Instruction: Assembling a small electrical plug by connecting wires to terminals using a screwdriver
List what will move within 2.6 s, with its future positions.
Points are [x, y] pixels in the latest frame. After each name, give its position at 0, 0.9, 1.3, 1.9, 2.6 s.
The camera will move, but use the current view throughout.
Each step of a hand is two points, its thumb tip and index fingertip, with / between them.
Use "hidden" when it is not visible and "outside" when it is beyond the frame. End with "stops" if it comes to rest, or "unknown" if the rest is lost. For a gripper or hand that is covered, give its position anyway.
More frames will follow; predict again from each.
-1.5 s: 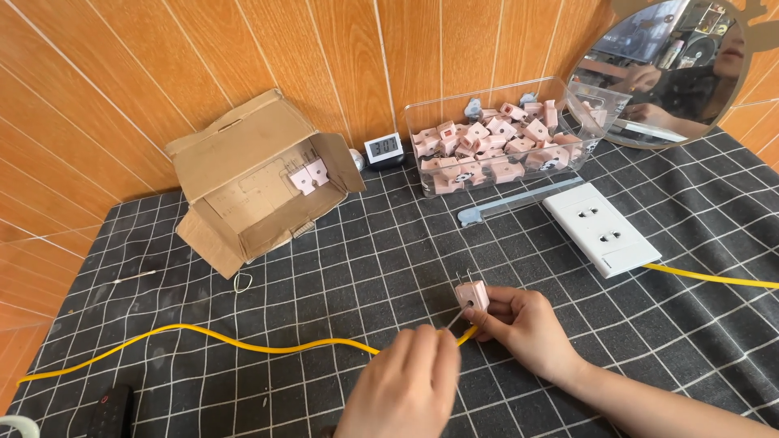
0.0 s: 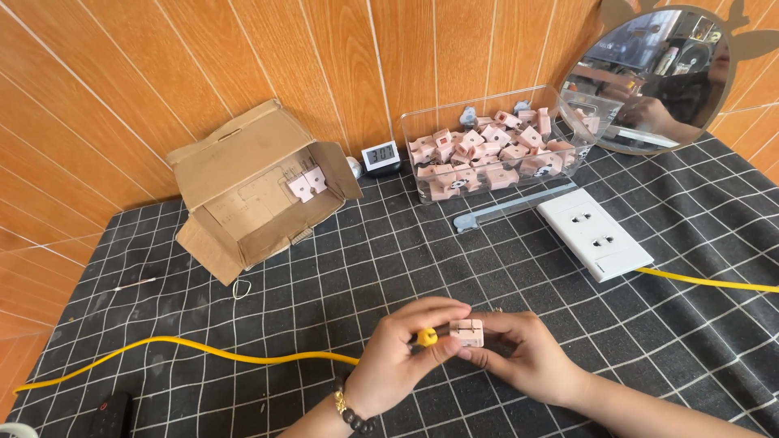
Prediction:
pink plug with yellow cable: [466, 332] [473, 295] [470, 295] [470, 298] [468, 303]
yellow and blue screwdriver: [427, 337] [404, 317] [419, 328] [431, 332] [432, 342]
left hand: [460, 340]/[469, 309] [419, 326]/[409, 302] [424, 336]/[420, 318] [426, 336]/[419, 344] [446, 350]/[419, 344]
right hand: [459, 357]/[446, 334] [468, 313]/[454, 305] [464, 313]/[452, 306] [464, 314]/[451, 311] [461, 320]/[450, 306]

